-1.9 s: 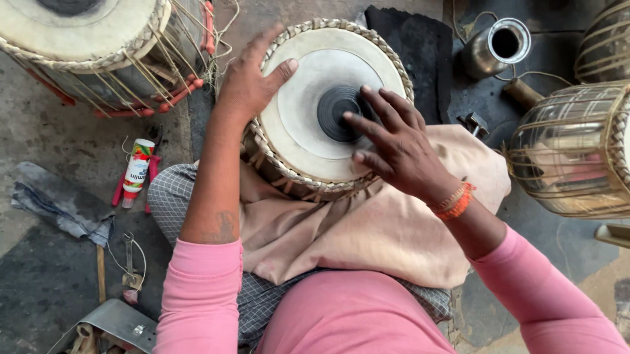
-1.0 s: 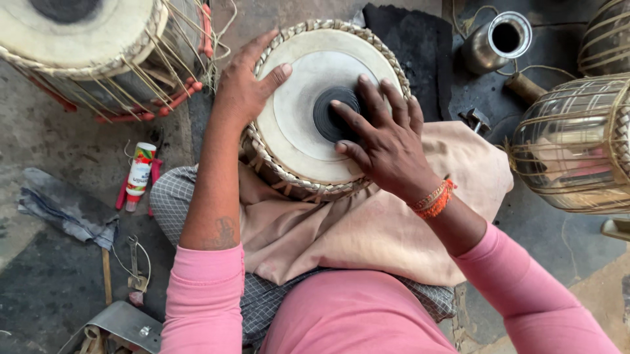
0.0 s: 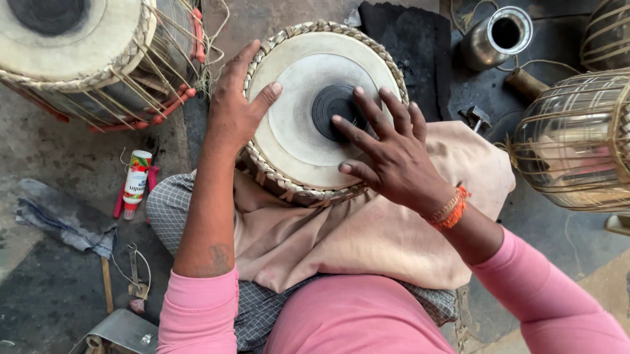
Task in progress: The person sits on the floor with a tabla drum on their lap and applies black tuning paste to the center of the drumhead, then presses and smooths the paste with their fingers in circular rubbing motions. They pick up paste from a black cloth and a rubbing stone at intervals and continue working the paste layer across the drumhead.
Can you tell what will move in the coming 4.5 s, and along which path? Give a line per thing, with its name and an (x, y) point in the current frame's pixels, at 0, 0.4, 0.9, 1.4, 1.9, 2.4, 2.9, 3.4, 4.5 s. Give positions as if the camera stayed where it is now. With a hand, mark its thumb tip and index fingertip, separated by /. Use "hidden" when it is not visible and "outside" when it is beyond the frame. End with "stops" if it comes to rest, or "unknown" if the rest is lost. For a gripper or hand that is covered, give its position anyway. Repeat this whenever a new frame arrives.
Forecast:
left hand: (281, 86)/(253, 41) (282, 88)/(252, 43) (269, 89)/(246, 52) (281, 63)/(265, 24) (285, 73)/(264, 35) (281, 77)/(258, 42) (288, 70)/(271, 27) (289, 73)/(268, 34) (276, 89)/(249, 51)
right hand: (343, 163)/(339, 118) (338, 162)/(340, 114) (349, 145)/(354, 102) (340, 143)/(336, 98) (329, 145)/(330, 99) (329, 141)/(333, 96) (328, 147)/(321, 101) (327, 135)/(332, 86) (315, 137)/(325, 89)

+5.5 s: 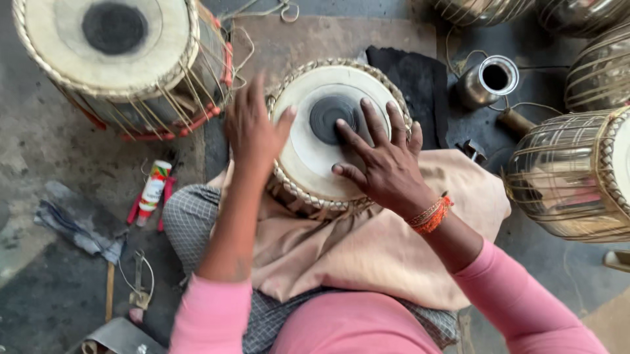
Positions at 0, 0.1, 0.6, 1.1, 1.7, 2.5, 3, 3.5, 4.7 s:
left hand: (293, 110)/(265, 74) (303, 100)/(285, 58) (304, 101)/(288, 68) (307, 101)/(283, 61) (312, 97)/(295, 61) (311, 100)/(295, 66) (301, 109)/(276, 80) (305, 95)/(289, 56) (280, 89)/(272, 64)
right hand: (332, 163)/(337, 119) (331, 166)/(332, 123) (335, 161)/(335, 120) (333, 167)/(330, 123) (336, 161)/(334, 122) (335, 165)/(336, 124) (330, 171)/(335, 128) (331, 168)/(338, 126) (345, 159)/(356, 115)

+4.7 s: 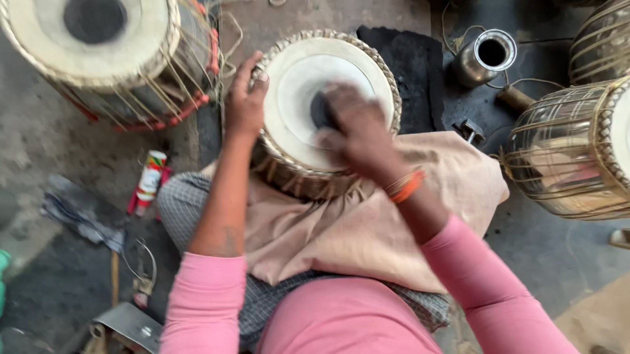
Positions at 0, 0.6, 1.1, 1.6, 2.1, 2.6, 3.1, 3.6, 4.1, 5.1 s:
tabla drum with braided rim and black center: (328, 110) (349, 98) (336, 122) (312, 135) (316, 128) (314, 130) (311, 125) (307, 124) (314, 119) (316, 119)
black cloth: (411, 75) (411, 75) (411, 75) (402, 82) (390, 80) stops
crumpled gray rag: hidden hidden hidden (480, 259) (480, 259) (480, 259) (480, 259) (480, 259) (487, 248) (501, 226)
left hand: (266, 74)/(257, 48) (301, 48)/(298, 30) (252, 97)/(257, 87) (230, 130)/(225, 115) (235, 123)/(231, 109) (243, 113)/(231, 102) (341, 130)/(344, 100) (346, 134)/(344, 98) (365, 140)/(359, 94) (359, 128)/(351, 79)
right hand: (332, 143)/(342, 97) (383, 91)/(400, 50) (410, 38)/(434, 10) (422, 91)/(433, 64) (456, 59)/(475, 59) (477, 36)/(510, 33) (528, 175)/(530, 187) (511, 225)/(507, 236) (485, 220)/(501, 229) (464, 215)/(479, 226)

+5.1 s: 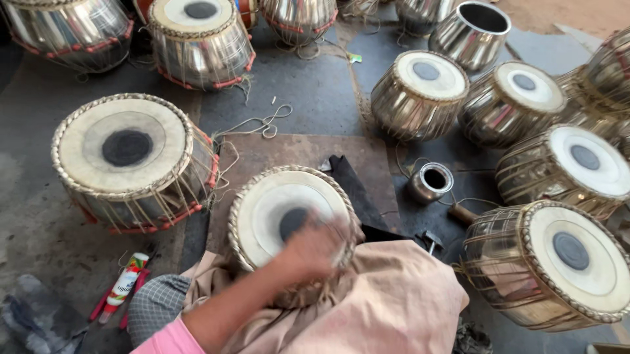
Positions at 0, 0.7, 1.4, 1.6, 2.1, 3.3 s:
crumpled gray rag: (472, 340) (473, 351) outside outside outside outside
left hand: (331, 240)/(324, 199) (344, 268)/(343, 223) (282, 211)/(271, 179) (276, 209)/(271, 182) (230, 207)/(228, 196) (267, 272)/(267, 237)
right hand: (439, 329)/(456, 342) outside/(446, 351) outside outside outside (452, 338)/(465, 329)

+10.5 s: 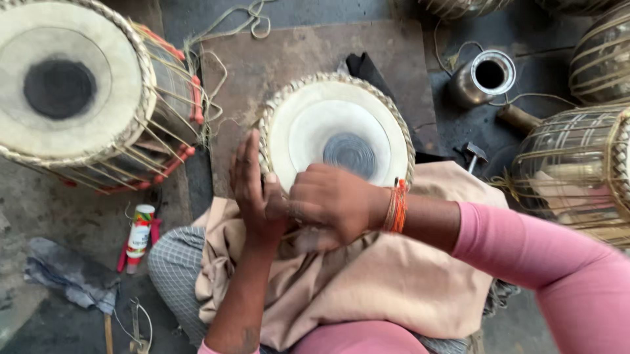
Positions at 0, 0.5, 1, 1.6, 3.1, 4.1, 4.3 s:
tabla drum with braided rim and black center: (337, 152) (337, 153) (341, 151) (337, 155) (335, 154) (318, 176) (338, 169)
round black rubbing stone: hidden hidden (346, 92) (338, 133) hidden hidden (334, 180)
left hand: (267, 179)/(254, 138) (273, 173)/(255, 135) (284, 155)/(265, 118) (279, 165)/(261, 126) (271, 188)/(250, 148) (272, 198)/(254, 158) (297, 191)/(279, 150)
right hand: (315, 198)/(306, 191) (317, 168)/(308, 160) (337, 115)/(336, 106) (330, 117)/(324, 107) (328, 202)/(324, 194) (324, 133)/(326, 126) (330, 172)/(331, 165)

